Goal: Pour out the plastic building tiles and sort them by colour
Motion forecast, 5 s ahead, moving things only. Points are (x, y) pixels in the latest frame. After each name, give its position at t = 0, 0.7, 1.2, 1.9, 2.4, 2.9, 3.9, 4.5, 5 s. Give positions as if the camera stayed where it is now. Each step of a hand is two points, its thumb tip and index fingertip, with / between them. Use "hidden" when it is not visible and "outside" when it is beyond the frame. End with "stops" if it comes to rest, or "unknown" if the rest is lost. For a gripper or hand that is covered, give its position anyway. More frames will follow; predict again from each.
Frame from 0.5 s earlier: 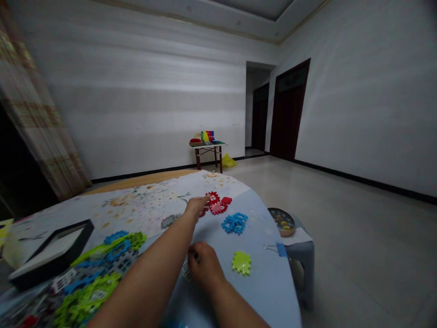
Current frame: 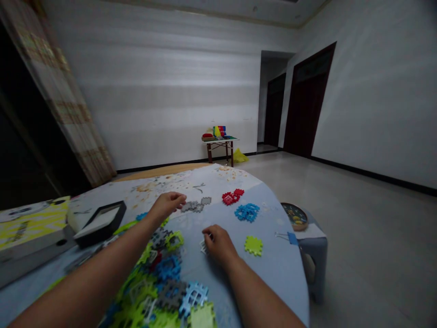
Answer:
lime green open frame tile: (174, 241) (174, 242) (195, 213) (266, 266) stops
lime green window tile: (145, 252) (145, 252) (145, 252) (145, 252) (145, 252) (148, 250) (249, 247) stops
left hand: (188, 196)/(186, 201) (167, 251)/(174, 246) (194, 225)/(194, 221) (210, 229)/(209, 219) (127, 262)/(130, 255) (132, 266)/(138, 261) (226, 238)/(227, 222) (154, 254)/(158, 249) (160, 269)/(167, 267)
right hand: (207, 236)/(202, 234) (210, 235)/(205, 232) (198, 245)/(193, 241) (186, 256)/(185, 250) (198, 247)/(196, 245) (201, 253)/(199, 251) (201, 249)/(197, 243) (199, 257)/(195, 255) (200, 255)/(195, 253)

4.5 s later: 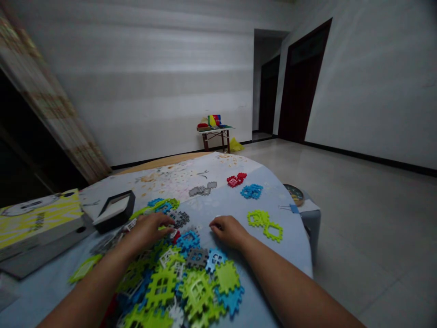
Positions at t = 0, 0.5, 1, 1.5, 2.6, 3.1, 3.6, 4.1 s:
blue open frame tile: (188, 240) (190, 237) (218, 199) (242, 193) stops
left hand: (175, 228)/(176, 225) (181, 241)/(187, 239) (218, 203)/(219, 200) (215, 196)/(213, 192) (151, 243)/(159, 236) (154, 241)/(158, 237) unknown
right hand: (213, 229)/(209, 228) (215, 227)/(210, 226) (215, 226)/(210, 227) (215, 226)/(209, 226) (215, 229)/(211, 230) (215, 228)/(210, 228) (217, 223)/(213, 223) (227, 207)/(223, 207)

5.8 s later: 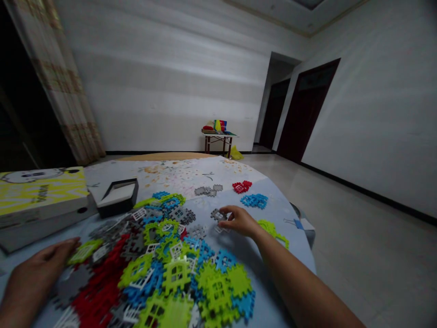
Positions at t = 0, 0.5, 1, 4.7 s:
dark grey building tile: (219, 215) (214, 195) stops
light grey building tile: (197, 232) (197, 232) (196, 233) (215, 188)
right hand: (219, 226)/(219, 212) (216, 203)/(216, 198) (201, 236)/(197, 231) (215, 193)/(219, 182)

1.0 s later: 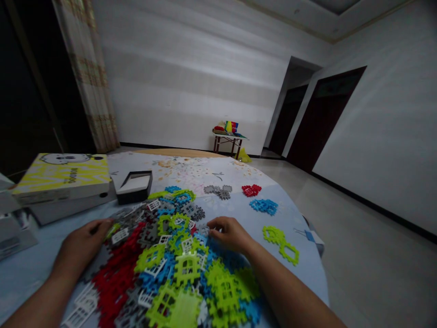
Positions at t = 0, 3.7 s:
light grey building tile: (206, 230) (226, 188)
right hand: (210, 233)/(206, 228) (226, 193)/(230, 183)

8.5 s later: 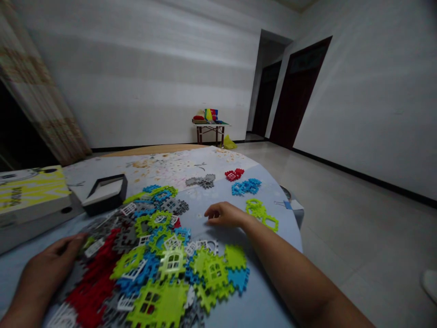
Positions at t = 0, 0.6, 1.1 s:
white window insert: (192, 248) (193, 248) (211, 212)
right hand: (208, 225)/(205, 218) (201, 252)/(192, 244) (206, 211)/(204, 208)

